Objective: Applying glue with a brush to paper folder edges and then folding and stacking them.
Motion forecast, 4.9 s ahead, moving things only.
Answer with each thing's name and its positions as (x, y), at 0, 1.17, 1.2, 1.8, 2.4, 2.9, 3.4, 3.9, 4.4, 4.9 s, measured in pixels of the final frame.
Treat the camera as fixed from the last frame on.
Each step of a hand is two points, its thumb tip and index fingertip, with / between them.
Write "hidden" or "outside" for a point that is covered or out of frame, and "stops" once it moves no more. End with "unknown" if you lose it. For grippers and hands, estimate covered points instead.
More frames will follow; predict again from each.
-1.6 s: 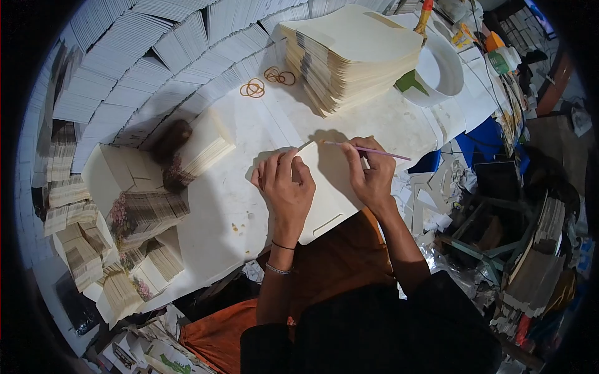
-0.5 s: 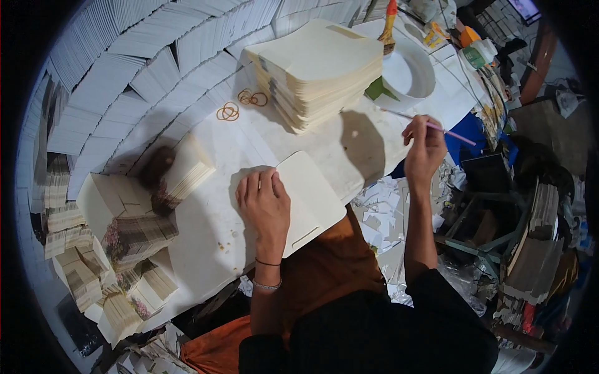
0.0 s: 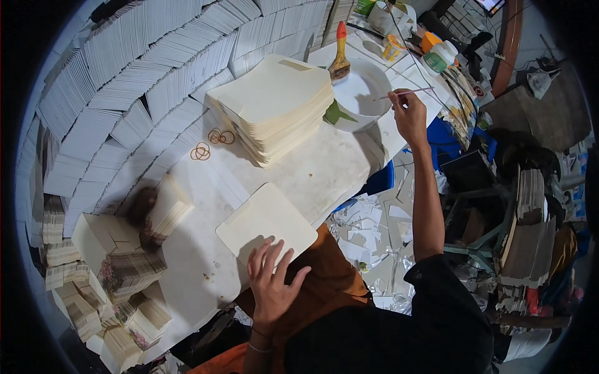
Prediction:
thin purple glue brush: (403, 93) (408, 128) (416, 142) (342, 243) (341, 237) (339, 244) (341, 240) (346, 234) (340, 244) (348, 235)
left hand: (301, 266)/(290, 251) (292, 259)/(286, 250) (292, 258)/(286, 250) (291, 253)/(287, 243) stops
right hand: (391, 93)/(394, 95) (394, 123)/(394, 124) (390, 138)/(389, 139) (321, 240)/(322, 238) (321, 237)/(323, 233) (319, 241)/(321, 238) (323, 236)/(324, 236) (330, 229)/(330, 229) (318, 242)/(321, 240) (328, 231)/(329, 230)

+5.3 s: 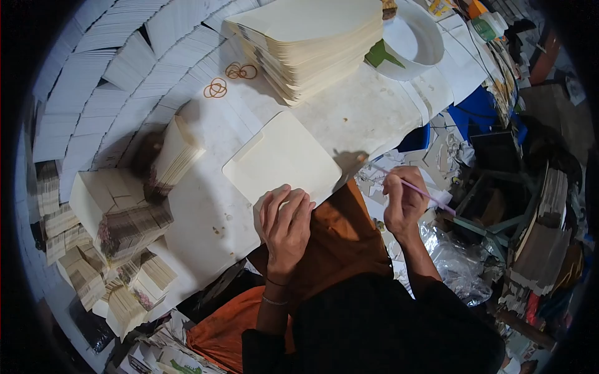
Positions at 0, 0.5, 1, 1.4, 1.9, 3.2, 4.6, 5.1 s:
thin purple glue brush: (414, 188) (417, 248) (357, 270) (338, 262) (355, 224) (391, 15) hidden hidden
cream floral paper folder: (283, 164) (292, 194) (255, 217) (246, 243) (252, 253) (210, 211) (248, 250) (256, 249)
left hand: (309, 205)/(308, 196) (293, 226)/(286, 222) (295, 269)/(282, 269) (271, 303)/(277, 301) (237, 306)/(226, 312) (192, 263)/(189, 258) (247, 289)/(242, 291) (232, 287)/(224, 289)
right hand: (395, 176)/(391, 170) (359, 231)/(393, 218) (295, 242)/(336, 249) (283, 241)/(300, 246) (301, 218)/(336, 213) (395, 29)/(395, 28) (287, 256)/(264, 250) (300, 224)/(282, 218)

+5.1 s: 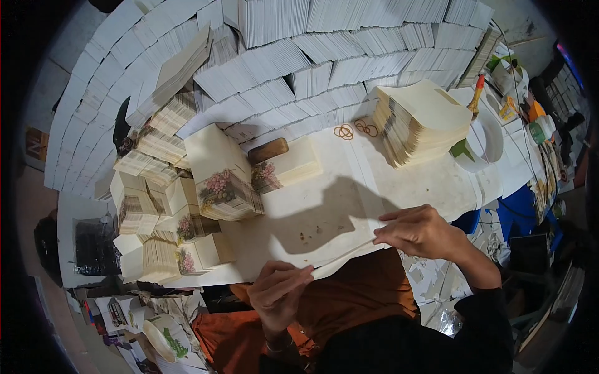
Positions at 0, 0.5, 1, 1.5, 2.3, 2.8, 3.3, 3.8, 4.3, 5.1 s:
cream floral paper folder: (344, 254) (340, 239) (309, 160) (290, 165) (292, 164) (287, 165) hidden hidden hidden hidden
small stack of folded floral folders: (288, 166) (288, 166) (288, 166) (288, 166) (288, 166) (288, 166) (294, 162) (296, 164) (302, 168) (341, 202)
left hand: (312, 277)/(310, 273) (327, 190)/(310, 159) (316, 200)/(320, 182) (282, 186)/(279, 171) (287, 186)/(289, 163) (287, 176)/(285, 162) (284, 159)/(279, 161) (277, 159)/(275, 162) (290, 169)/(283, 163) (329, 209)/(309, 196)
right hand: (385, 246)/(376, 236) (348, 202)/(346, 185) (343, 153)/(338, 149) (317, 172)/(312, 162) (315, 178)/(301, 167) (311, 177)/(299, 163) (300, 149)/(318, 152) (288, 156)/(314, 148) (313, 164)/(319, 164) (363, 201)/(370, 181)

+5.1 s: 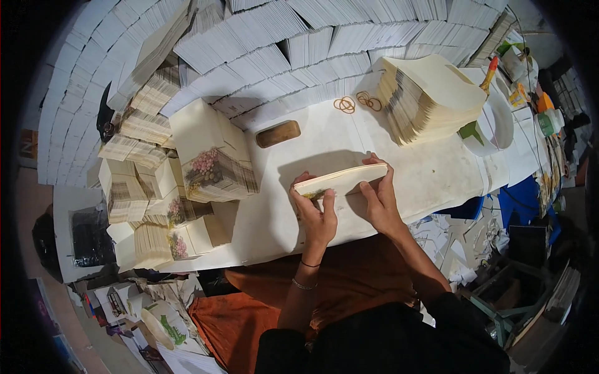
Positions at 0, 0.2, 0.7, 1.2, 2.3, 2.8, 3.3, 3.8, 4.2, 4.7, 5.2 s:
small stack of folded floral folders: (341, 181) (341, 183) (345, 189) (394, 220) (408, 247) (402, 253) (426, 260) (415, 237) (405, 224) (399, 221) (384, 215)
left hand: (328, 189)/(306, 175) (327, 192)/(308, 180) (331, 207)/(314, 195) (378, 256)/(365, 245) (369, 271)/(365, 257) (364, 279)/(360, 265) (371, 289)/(382, 283) (394, 284)/(393, 279) (400, 272)/(391, 259) (389, 261)/(371, 246) (375, 249)/(355, 236)
right hand: (365, 181)/(372, 159) (365, 183)/(372, 162) (371, 185)/(373, 167) (438, 153)/(405, 181) (418, 153)/(398, 187) (428, 151)/(406, 191) (486, 167)/(439, 198) (444, 152)/(413, 183) (408, 176)/(392, 185) (398, 183)/(385, 189) (393, 174)/(376, 175)

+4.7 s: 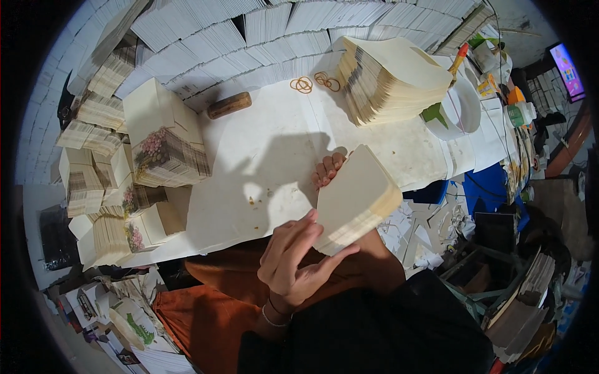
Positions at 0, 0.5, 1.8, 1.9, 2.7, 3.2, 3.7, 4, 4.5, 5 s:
small stack of folded floral folders: (356, 201) (340, 195) (315, 172) (316, 172) (327, 176) (326, 183) (324, 182) (342, 172) (336, 151) (283, 178)
left hand: (346, 243)/(324, 226) (330, 231)/(306, 216) (226, 205)/(207, 185) (222, 205)/(206, 189) (322, 218)/(293, 192) (318, 226)/(292, 200) (296, 213)/(286, 198) (294, 235)/(289, 204) (284, 213)/(249, 170) (230, 181)/(250, 160)
right hand: (354, 163)/(341, 169) (350, 155)/(333, 156) (346, 178)/(348, 166) (341, 178)/(343, 167) (339, 189)/(323, 170) (342, 186)/(323, 163) (345, 180)/(336, 162) (352, 179)/(335, 160) (348, 176)/(332, 156) (303, 222)/(312, 196)

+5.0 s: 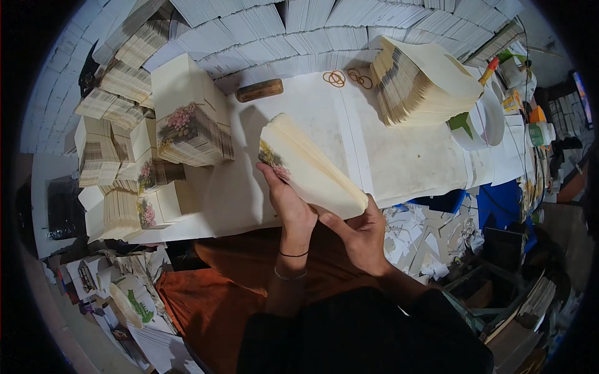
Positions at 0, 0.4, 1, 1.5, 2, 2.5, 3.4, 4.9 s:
small stack of folded floral folders: (311, 168) (285, 194) (311, 206) (312, 205) (318, 203) (326, 209) (318, 203) (312, 204)
left hand: (256, 165)/(277, 147) (280, 165)/(296, 161) (303, 183)/(326, 174) (308, 185)/(314, 180) (310, 180)/(319, 183) (319, 173)/(329, 182) (299, 175)/(314, 176) (301, 179)/(312, 178)
right hand: (326, 215)/(338, 190) (327, 246)/(324, 220) (330, 225)/(325, 211) (332, 211)/(328, 202) (337, 217)/(334, 196) (343, 222)/(332, 181) (339, 210)/(332, 199) (342, 216)/(323, 196)

